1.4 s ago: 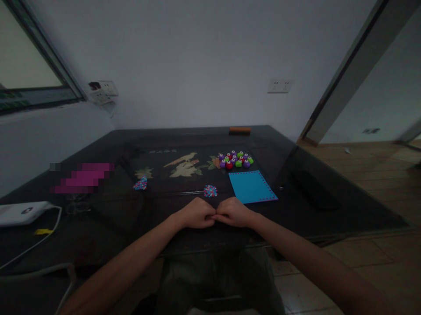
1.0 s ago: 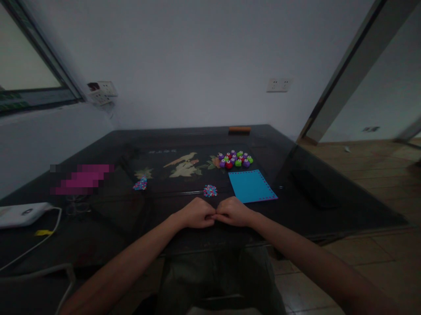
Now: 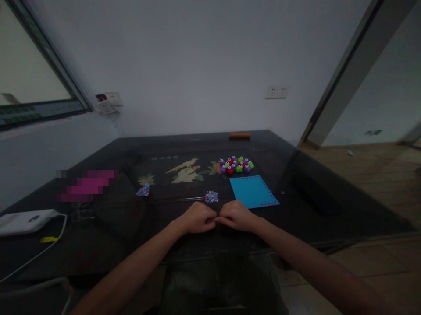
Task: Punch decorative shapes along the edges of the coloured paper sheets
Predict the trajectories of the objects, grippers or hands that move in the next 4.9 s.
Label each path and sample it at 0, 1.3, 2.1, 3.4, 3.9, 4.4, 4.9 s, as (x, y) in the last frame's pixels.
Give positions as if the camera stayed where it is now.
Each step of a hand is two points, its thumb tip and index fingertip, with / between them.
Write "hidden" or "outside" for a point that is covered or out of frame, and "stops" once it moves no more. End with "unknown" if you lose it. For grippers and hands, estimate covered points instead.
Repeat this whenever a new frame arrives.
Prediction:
stack of blue punched paper sheets: (253, 192) (253, 190) (254, 190) (212, 167) (213, 172) stops
left hand: (213, 221)/(209, 226) (255, 216)/(257, 201) (256, 215)/(257, 201) (202, 170)/(200, 164) stops
right hand: (216, 220)/(224, 223) (253, 178)/(254, 174) (249, 175)/(252, 175) (221, 164)/(221, 162) (221, 169)/(223, 165) (221, 169)/(222, 164) (220, 171)/(219, 170)

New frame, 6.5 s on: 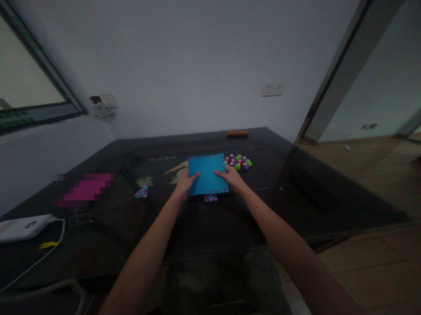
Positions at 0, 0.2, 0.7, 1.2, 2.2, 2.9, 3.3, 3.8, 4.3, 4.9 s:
stack of blue punched paper sheets: (208, 174) (208, 175) (207, 175) (207, 175) (203, 186) (191, 193) (180, 202) stops
left hand: (200, 173)/(200, 170) (200, 173)/(199, 170) (200, 173)/(199, 170) (200, 173)/(199, 170) (196, 169)/(198, 162) (193, 173)/(193, 174) (187, 182)/(187, 184) (189, 185)/(190, 185) stops

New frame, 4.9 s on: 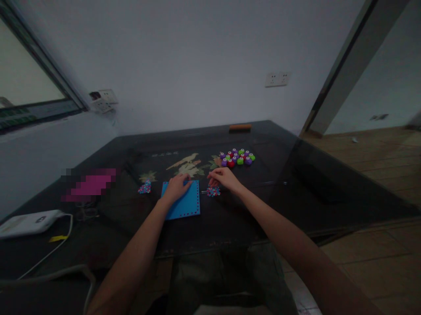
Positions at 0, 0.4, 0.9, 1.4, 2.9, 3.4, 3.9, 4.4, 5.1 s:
bunch of colourful craft punches: (237, 157) (237, 157) (237, 157) (237, 157) (231, 158) (206, 160) (184, 166) (184, 166) (189, 163)
left hand: (191, 182)/(191, 181) (191, 182)/(190, 181) (191, 182)/(190, 182) (191, 181)/(191, 183) (231, 162)/(232, 155) (206, 166)/(206, 160) (185, 171)/(186, 163) (187, 171)/(187, 163) (189, 165)/(190, 157)
right hand: (209, 174)/(208, 179) (209, 174)/(208, 179) (208, 174)/(208, 180) (211, 171)/(209, 176) (230, 156)/(228, 151) (206, 160)/(205, 154) (185, 164)/(186, 158) (185, 164)/(186, 158) (193, 156)/(191, 154)

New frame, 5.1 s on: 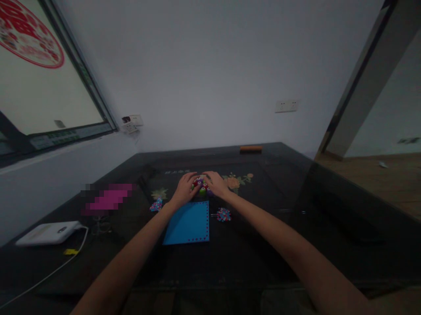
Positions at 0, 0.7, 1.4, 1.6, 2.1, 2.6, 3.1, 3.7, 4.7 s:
left hand: (200, 185)/(201, 178) (238, 270)/(229, 273) (239, 267)/(231, 270) stops
right hand: (205, 177)/(202, 175) (237, 259)/(245, 264) (237, 255)/(245, 259) stops

